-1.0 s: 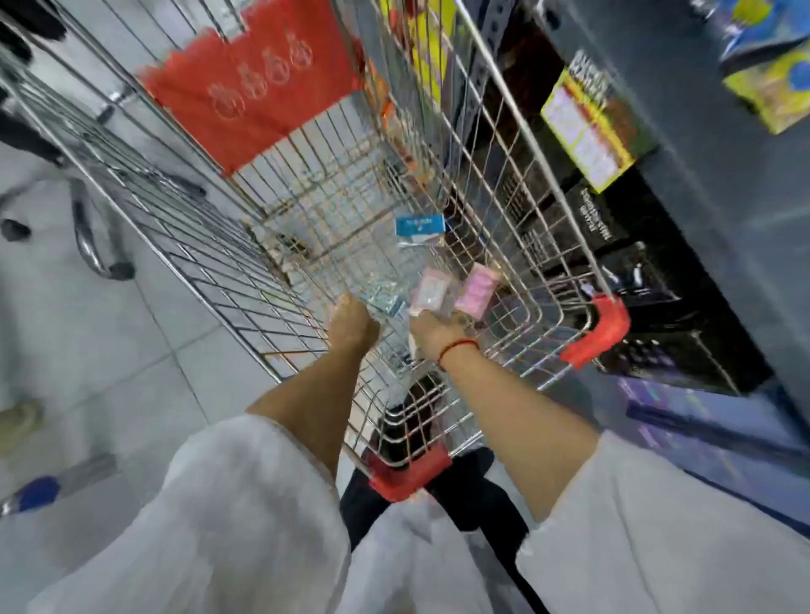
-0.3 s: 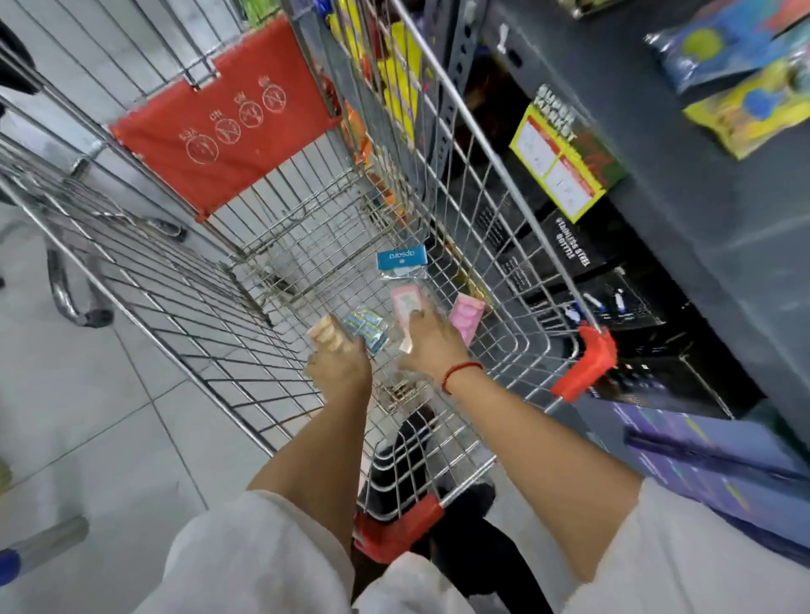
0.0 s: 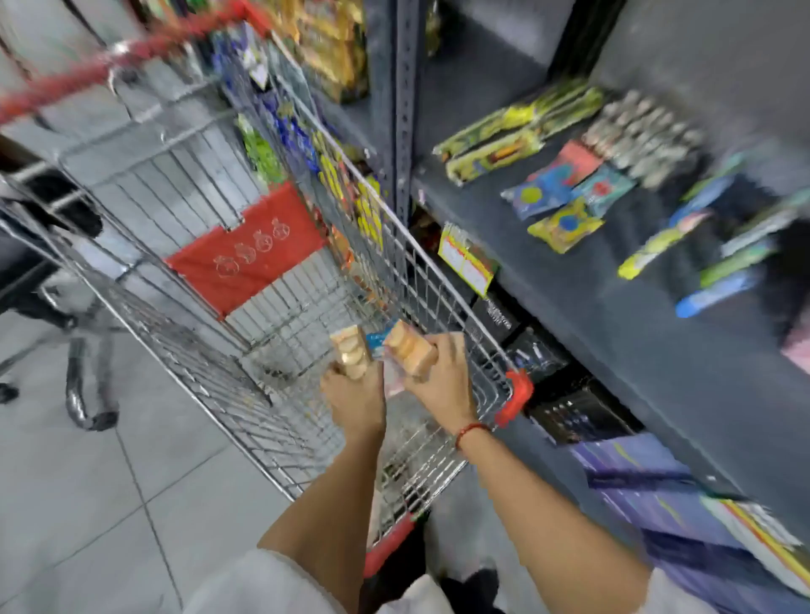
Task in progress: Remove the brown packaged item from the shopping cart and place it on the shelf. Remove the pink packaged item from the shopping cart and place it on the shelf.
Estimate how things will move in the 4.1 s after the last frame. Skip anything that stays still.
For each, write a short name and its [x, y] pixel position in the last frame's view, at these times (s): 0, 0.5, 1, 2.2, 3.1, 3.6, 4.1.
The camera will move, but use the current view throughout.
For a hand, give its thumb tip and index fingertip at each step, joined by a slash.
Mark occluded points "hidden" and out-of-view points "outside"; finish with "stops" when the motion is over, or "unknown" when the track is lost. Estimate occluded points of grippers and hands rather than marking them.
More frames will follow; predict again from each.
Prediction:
light brown eraser pack: [351, 351] [599, 181] outside outside hidden hidden hidden
orange-brown eraser pack: [410, 348] [733, 223] outside outside hidden hidden hidden
pink eraser pack: [394, 376] [394, 376] [394, 376] [394, 376] [394, 376] [385, 365] [373, 367]
pink eraser pack: [433, 387] [433, 387] [433, 387] [433, 387] [433, 387] [428, 377] [423, 367]
left hand: [380, 357]/[353, 368] [630, 207]/[564, 185] outside outside [382, 369]/[363, 364] [413, 376]/[368, 370] [386, 376]/[377, 393]
right hand: [402, 374]/[424, 347] [678, 273]/[752, 253] outside outside [420, 378]/[423, 379] unknown

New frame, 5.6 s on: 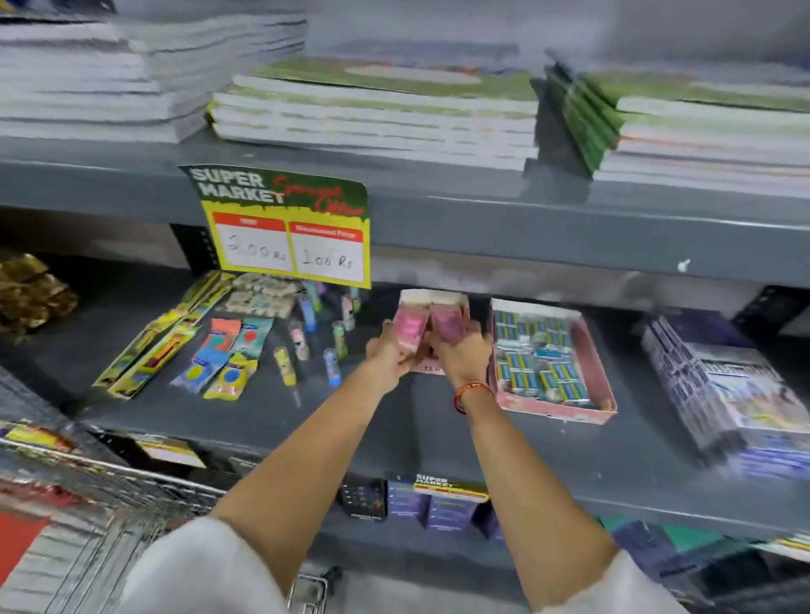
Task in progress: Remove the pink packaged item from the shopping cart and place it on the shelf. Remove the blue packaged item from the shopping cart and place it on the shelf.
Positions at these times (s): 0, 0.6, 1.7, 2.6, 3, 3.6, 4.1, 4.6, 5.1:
pink eraser pack: [410, 327] [413, 309] stops
blue striped eraser pack: outside outside outside outside outside outside [245, 423] [526, 350] [517, 367]
blue Apsara eraser pack: [180, 572] [180, 572] [180, 572] [180, 572] [187, 566] [162, 565] [344, 395] [588, 363] [549, 371]
left hand: [395, 319]/[404, 336] [402, 330]/[397, 312] outside outside outside outside [242, 424]/[250, 436] [527, 363]/[530, 372] [518, 376]/[504, 380]
right hand: [425, 333]/[453, 330] [446, 335]/[451, 311] [158, 554]/[159, 544] [180, 597]/[161, 560] [172, 579]/[183, 571] [154, 572]/[159, 570] [350, 405]/[344, 401] [600, 369]/[602, 383] [562, 375]/[574, 369]

